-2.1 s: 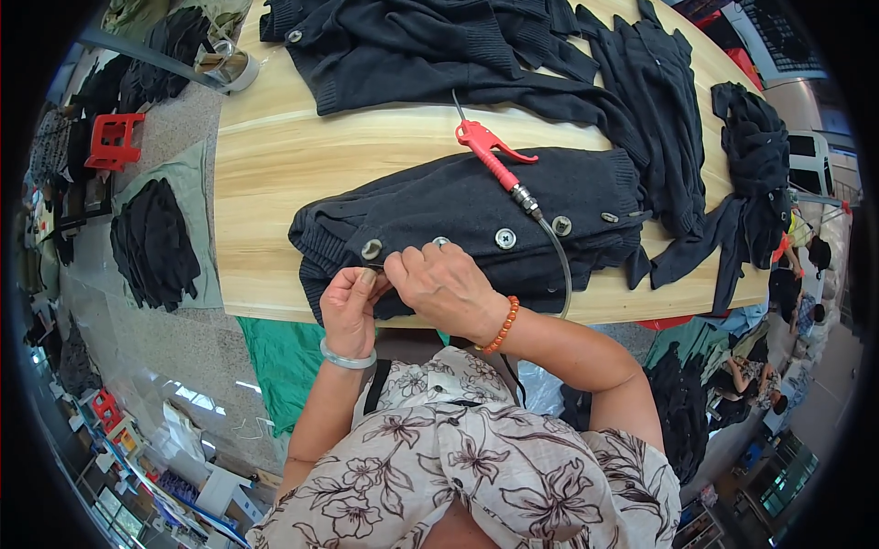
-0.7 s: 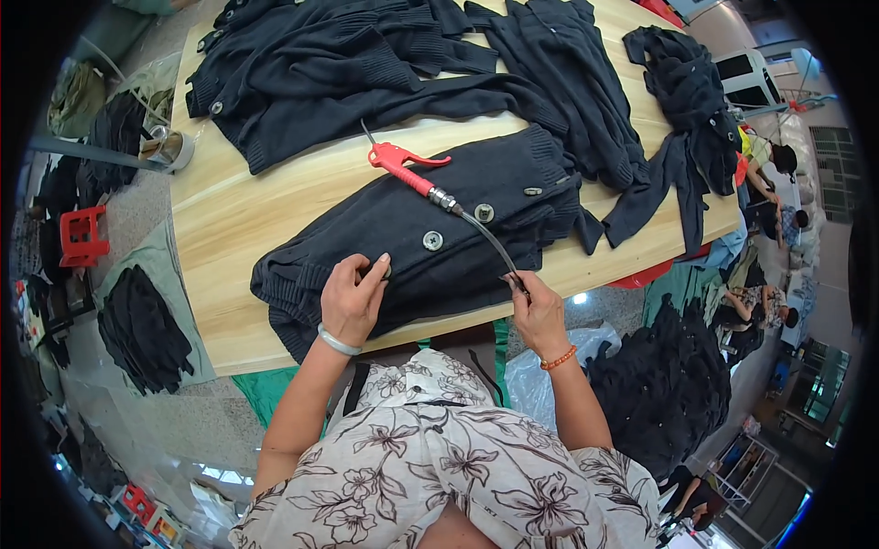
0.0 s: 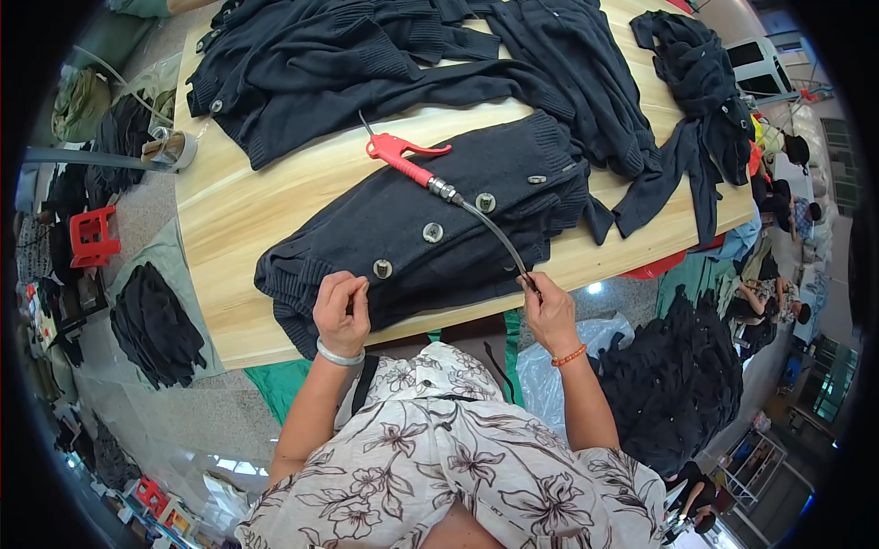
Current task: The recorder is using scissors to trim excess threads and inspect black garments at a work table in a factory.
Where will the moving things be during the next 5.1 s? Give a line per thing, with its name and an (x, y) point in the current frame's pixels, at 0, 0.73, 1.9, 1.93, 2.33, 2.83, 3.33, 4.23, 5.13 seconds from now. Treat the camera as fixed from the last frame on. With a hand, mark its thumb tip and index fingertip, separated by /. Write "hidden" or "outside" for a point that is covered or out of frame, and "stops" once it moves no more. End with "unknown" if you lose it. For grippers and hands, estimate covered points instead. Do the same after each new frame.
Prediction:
small metal thread snips: (530, 284) (560, 260) (532, 264) (553, 260) (574, 255) (634, 242) (662, 204) (664, 211) (664, 211)
red air blow gun with hose: (402, 158) (402, 158) (402, 158) (402, 158) (402, 158) (402, 158) (402, 158) (404, 146) (503, 305)
left hand: (361, 286)/(362, 283) (372, 284)/(367, 269) (380, 289)/(372, 272) (377, 290)/(371, 273) (327, 300)/(312, 289) (288, 288)/(291, 286) (295, 297)/(287, 293) (354, 296)/(344, 284) (404, 275)/(394, 252)
right hand: (527, 287)/(526, 278) (554, 265)/(560, 252) (510, 257)/(513, 224) (533, 248)/(539, 218) (573, 259)/(577, 242) (636, 250)/(639, 244) (648, 203)/(651, 195) (418, 170)/(410, 143) (516, 318)/(510, 299)

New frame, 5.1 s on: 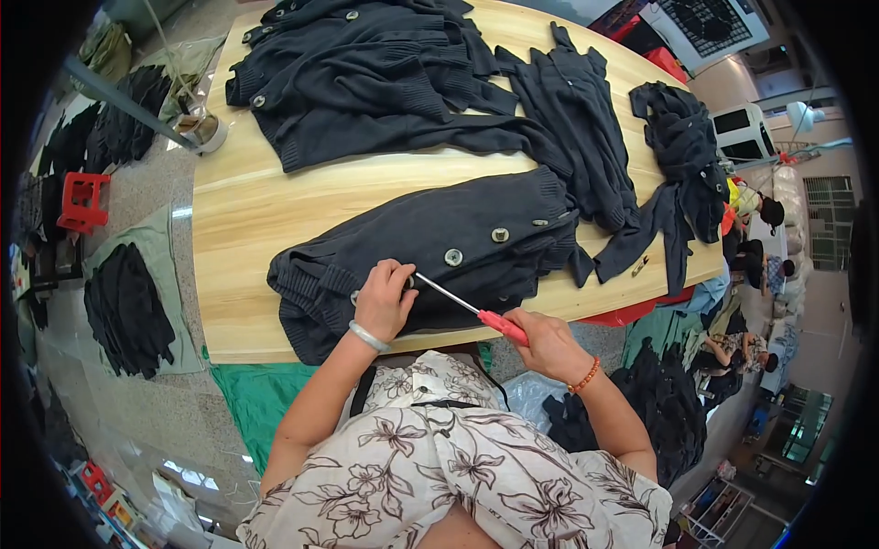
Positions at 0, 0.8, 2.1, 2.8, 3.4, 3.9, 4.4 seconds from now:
small metal thread snips: (639, 266) (639, 266) (639, 266) (639, 266) (638, 262) (614, 266) (525, 252)
red air blow gun with hose: (503, 325) (531, 329) (586, 257) (557, 192) stops
left hand: (414, 293)/(411, 270) (449, 269)/(456, 246) (481, 251)/(475, 236) (482, 253)/(479, 249) (475, 257)/(476, 255) (481, 266)/(474, 241) (474, 267)/(481, 249)
right hand: (512, 338)/(507, 321) (533, 343)/(527, 317) (581, 270)/(588, 247) (626, 248)/(627, 245) (628, 260)/(631, 266) (617, 267)/(606, 267) (525, 266)/(532, 262)

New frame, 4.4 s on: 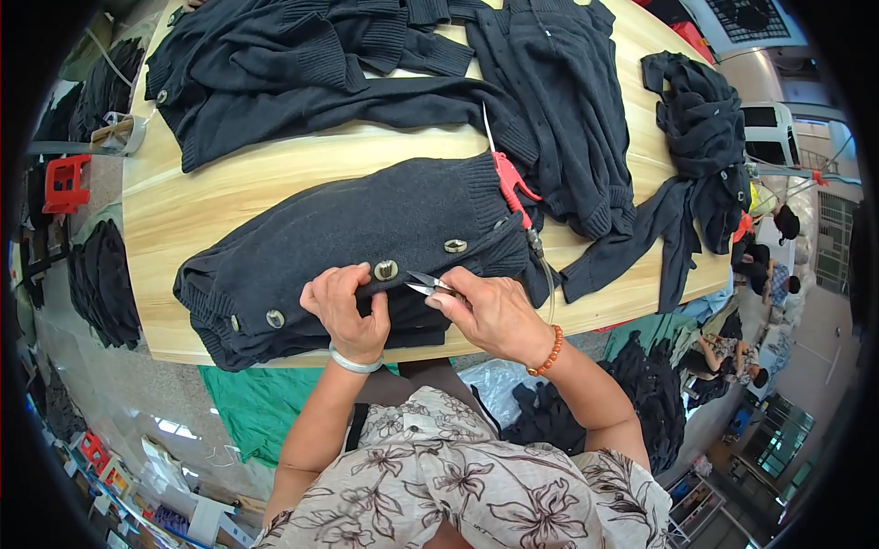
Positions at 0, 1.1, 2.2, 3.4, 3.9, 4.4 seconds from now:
small metal thread snips: (431, 285) (411, 277) (408, 281) (439, 269) (402, 295) (412, 284)
right hand: (433, 301)/(450, 291) (421, 295)/(441, 284) (398, 296)/(399, 260) (413, 275)/(413, 274) (407, 295)/(404, 273) (397, 295)/(402, 286)

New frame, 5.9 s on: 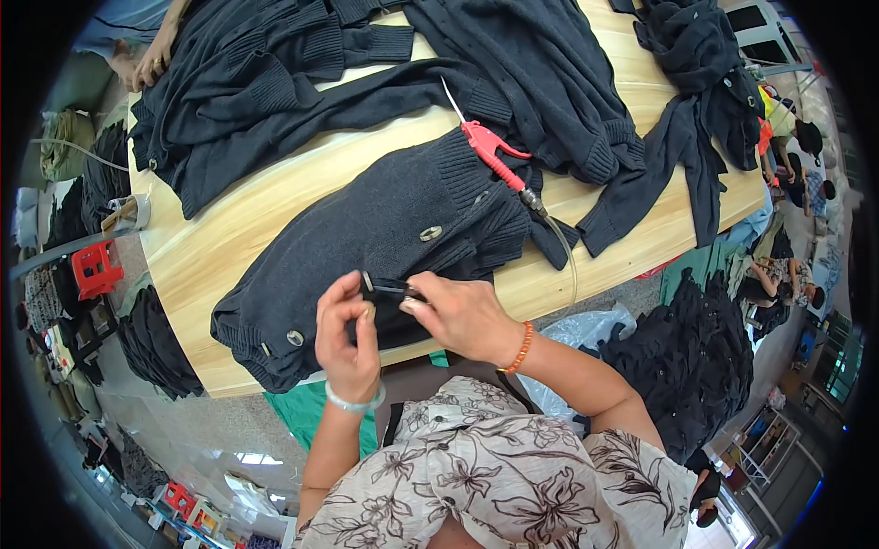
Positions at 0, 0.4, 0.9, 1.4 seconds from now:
small metal thread snips: (394, 288) (620, 224) (655, 209) hidden
left hand: (365, 309)/(365, 306) (360, 302)/(345, 278) (426, 321)/(424, 323) (388, 283)/(374, 260)
right hand: (408, 306)/(417, 288) (616, 228)/(618, 216) (648, 221)/(664, 215) (511, 165)/(510, 150)

